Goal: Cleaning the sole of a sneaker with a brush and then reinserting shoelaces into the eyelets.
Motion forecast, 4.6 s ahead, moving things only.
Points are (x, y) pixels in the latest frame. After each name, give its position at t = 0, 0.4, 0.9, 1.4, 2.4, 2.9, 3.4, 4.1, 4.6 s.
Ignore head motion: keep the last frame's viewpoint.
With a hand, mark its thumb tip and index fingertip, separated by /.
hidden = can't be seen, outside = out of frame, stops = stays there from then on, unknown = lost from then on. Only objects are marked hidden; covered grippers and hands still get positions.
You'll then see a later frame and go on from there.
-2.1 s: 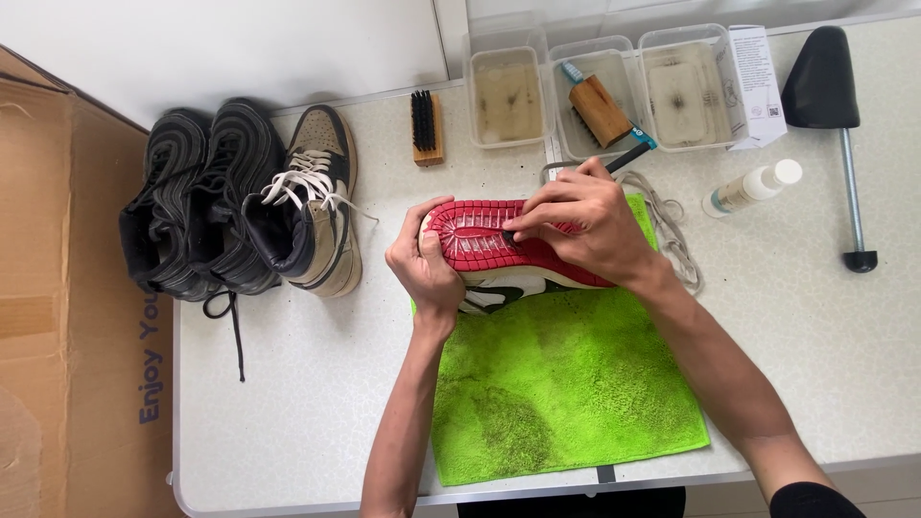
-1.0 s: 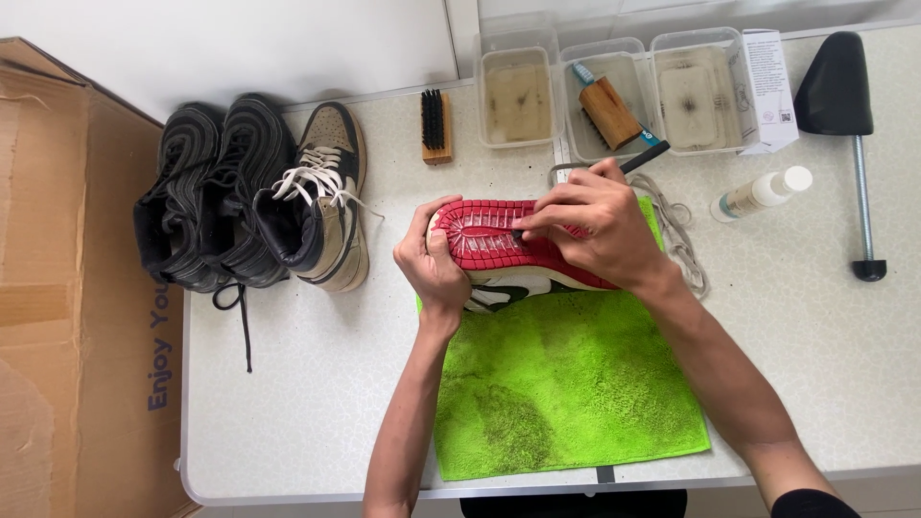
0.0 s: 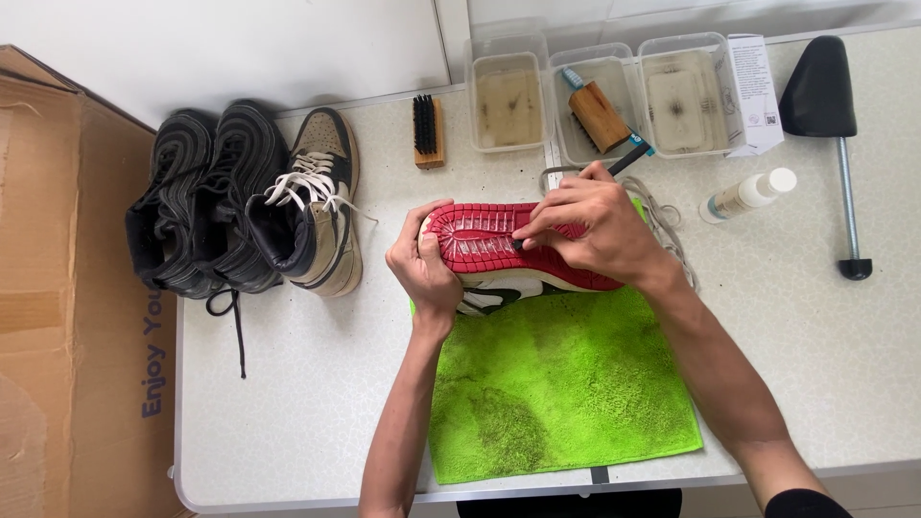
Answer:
black and white sneaker with red sole: (520, 258) (518, 258) (517, 258) (517, 258) (498, 287) (414, 317) (462, 295) (574, 312) (570, 312)
thin black cleaning brush: (587, 191) (588, 192) (589, 187) (582, 192) (580, 144) (542, 131) stops
green microfiber towel: (558, 360) (558, 360) (558, 360) (558, 360) (558, 360) (558, 360) (568, 381) (547, 355) (547, 355)
left hand: (436, 237)/(456, 206) (436, 238)/(456, 206) (435, 238)/(455, 205) (435, 238)/(455, 205) (432, 259)/(458, 223) (558, 264)/(524, 267) (598, 246)/(564, 227) (731, 332)/(728, 312) (628, 419)/(631, 424)
right hand: (519, 239)/(529, 239) (517, 237)/(531, 238) (514, 230)/(526, 230) (513, 237)/(525, 239) (582, 150)/(566, 130) (545, 146)/(542, 123) (563, 245)/(564, 230) (753, 268)/(658, 211) (625, 278)/(603, 247)

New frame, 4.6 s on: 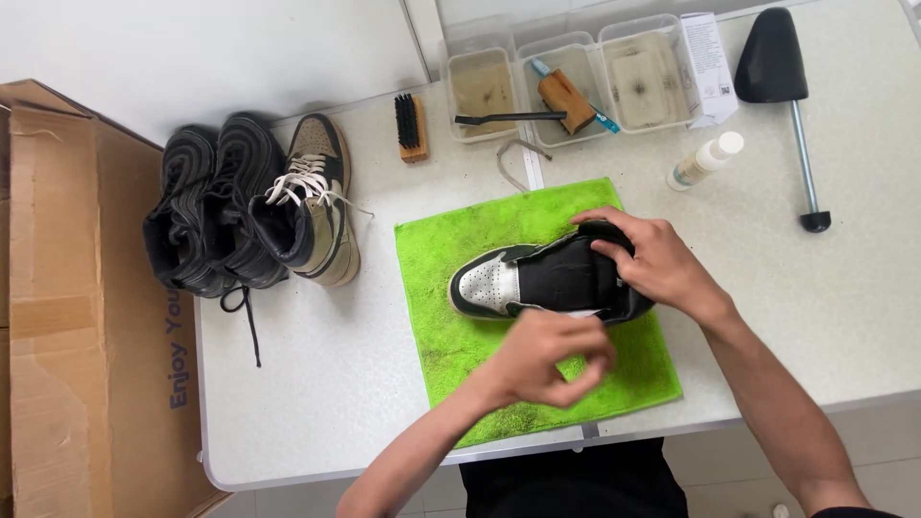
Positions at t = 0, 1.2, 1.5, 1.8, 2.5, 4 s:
black and white sneaker with red sole: (547, 279) (518, 256) (514, 264) (510, 272) (517, 263) (513, 250)
left hand: (600, 366)/(604, 371) (517, 222)/(512, 229) (508, 215)/(494, 240) (507, 228)/(490, 249) (519, 217)/(502, 239) (498, 208)/(486, 232)
right hand: (593, 243)/(571, 217) (544, 205)/(524, 192) (549, 212)/(526, 193) (544, 229)/(523, 213) (554, 211)/(535, 197) (602, 206)/(563, 209)

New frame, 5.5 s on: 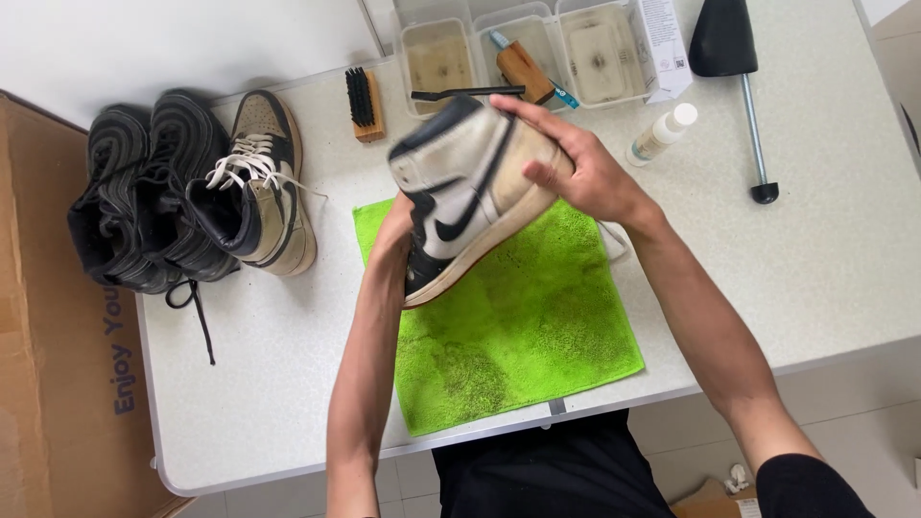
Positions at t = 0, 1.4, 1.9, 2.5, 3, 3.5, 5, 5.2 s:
black and white sneaker with red sole: (472, 194) (478, 259) (469, 246) (459, 246) (478, 259) stops
off-white shoelace: (619, 248) (619, 248) (619, 248) (619, 248) (481, 142) (451, 126) (520, 126) (530, 122)
left hand: (439, 175)/(440, 213) (465, 212)/(452, 233) (464, 213)/(452, 235) (509, 209)/(494, 212) (493, 175)/(488, 177) (372, 66)/(402, 86) (525, 197)/(515, 165) (534, 155)/(531, 176)
right hand: (514, 169)/(495, 94) (616, 131)/(563, 124) (551, 186)/(509, 209) (516, 165)/(521, 154) (488, 149)/(491, 149) (493, 164)/(503, 102) (584, 61)/(504, 85) (510, 124)/(531, 18)

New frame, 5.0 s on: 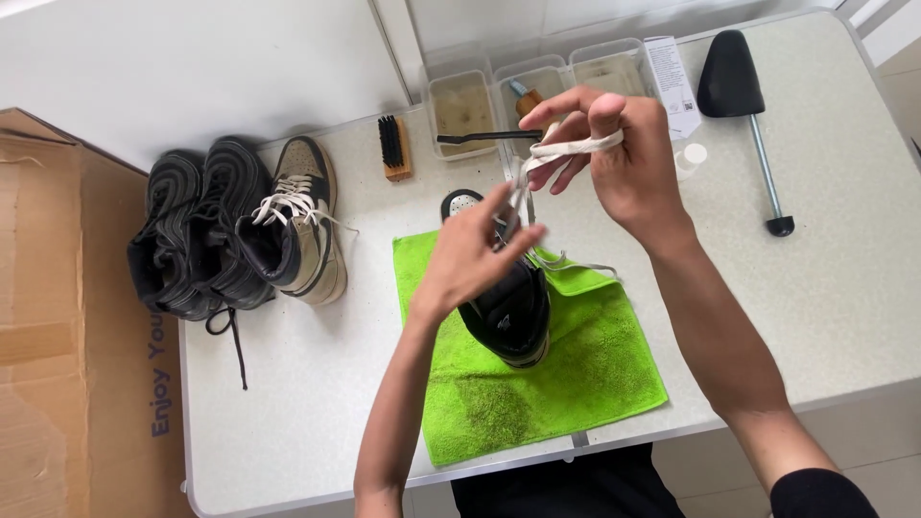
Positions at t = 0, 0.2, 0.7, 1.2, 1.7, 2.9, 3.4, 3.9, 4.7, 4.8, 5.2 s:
black and white sneaker with red sole: (502, 292) (502, 292) (502, 292) (502, 292) (502, 292) (502, 292) (502, 292) (507, 264) stops
off-white shoelace: (544, 165) (551, 162) (490, 159) (460, 217) (454, 222) (524, 198) (487, 219) stops
left hand: (544, 226)/(534, 197) (552, 188)/(550, 208) (451, 124)/(486, 158) (428, 182)/(455, 213) (395, 180)/(431, 209) (492, 215)/(475, 228) (480, 261)/(447, 276) (495, 246)/(490, 235) (497, 244)/(491, 228) stops
right hand: (596, 110)/(525, 128) (530, 161)/(548, 72) (530, 228)/(526, 195) (559, 241)/(547, 230) (543, 225)/(542, 213) (649, 164)/(643, 184) (514, 207)/(512, 211) (505, 226)/(496, 214) (502, 222)/(484, 198) (498, 223)/(482, 200) (501, 232)/(487, 201)

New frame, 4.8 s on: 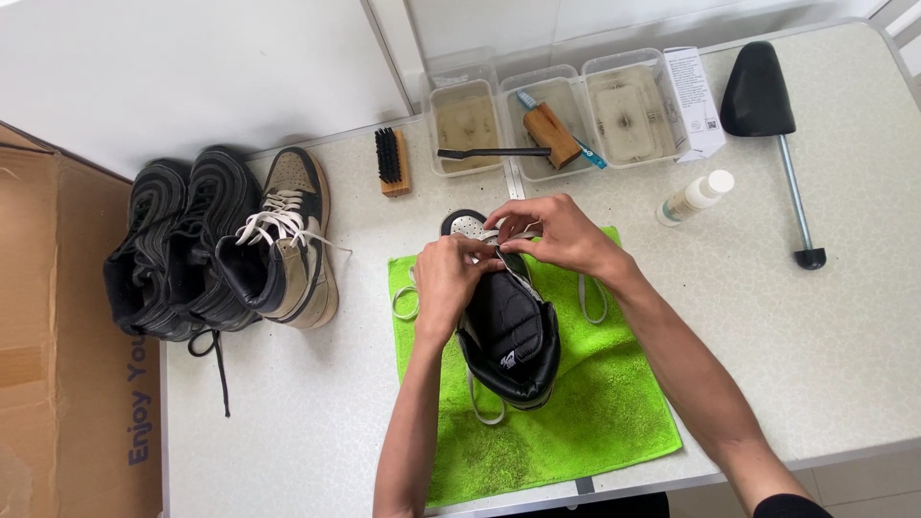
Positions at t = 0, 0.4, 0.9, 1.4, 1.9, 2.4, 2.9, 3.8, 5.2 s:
black and white sneaker with red sole: (504, 311) (504, 312) (505, 313) (521, 296) (524, 301) (521, 298) (515, 298) stops
off-white shoelace: (491, 245) (492, 243) (499, 251) (472, 262) (487, 260) (476, 257) (478, 253) (477, 256) (484, 247)
left hand: (499, 268)/(494, 253) (498, 267)/(495, 251) (489, 263)/(492, 262) (444, 255)/(438, 260) (492, 249)/(488, 250) (476, 260)/(483, 250) (476, 250)/(479, 250) (473, 258)/(481, 251) (455, 244)/(458, 245)
right hand: (502, 249)/(484, 224) (505, 258)/(491, 224) (487, 267)/(482, 240) (537, 248)/(525, 234) (495, 258)/(490, 235) (493, 246)/(493, 239) (493, 245)/(488, 242) (484, 250)/(498, 256) (495, 235)/(487, 216)

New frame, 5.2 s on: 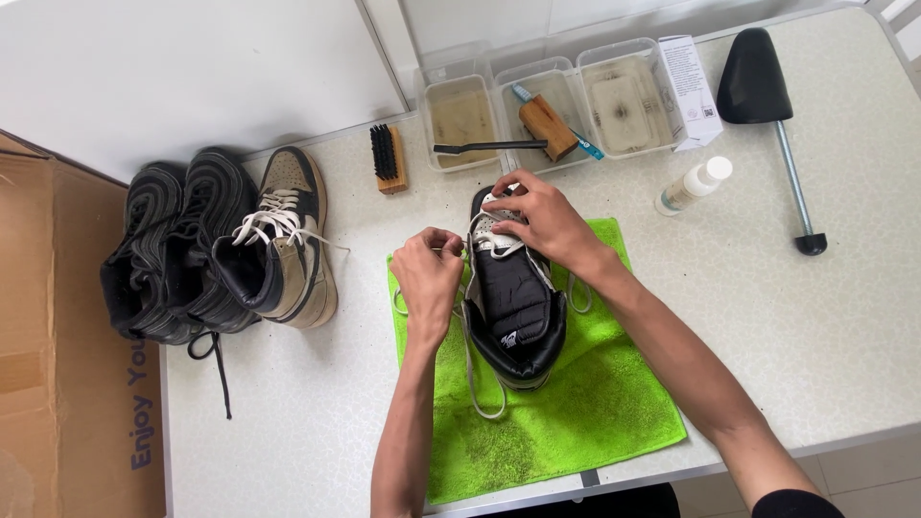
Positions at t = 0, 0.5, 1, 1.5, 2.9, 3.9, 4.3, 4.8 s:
black and white sneaker with red sole: (512, 288) (511, 289) (513, 298) (513, 298) (513, 298) (513, 298) (513, 313) (513, 300)
off-white shoelace: (482, 242) (453, 249) (483, 232) (505, 266) (493, 242) (503, 254) (511, 208) (515, 141)
left hand: (453, 240)/(456, 241) (324, 230)/(326, 237) (431, 237)/(444, 242) (502, 242)/(524, 255) (487, 230)/(495, 230) (497, 251)/(498, 246) (515, 163)/(519, 158) (464, 106)/(497, 98)
right hand: (493, 230)/(484, 210) (498, 216)/(501, 218) (549, 159)/(550, 145) (542, 283)/(513, 263) (511, 251)/(509, 244) (491, 302)/(478, 217) (464, 294)/(460, 252) (462, 289)/(463, 246)

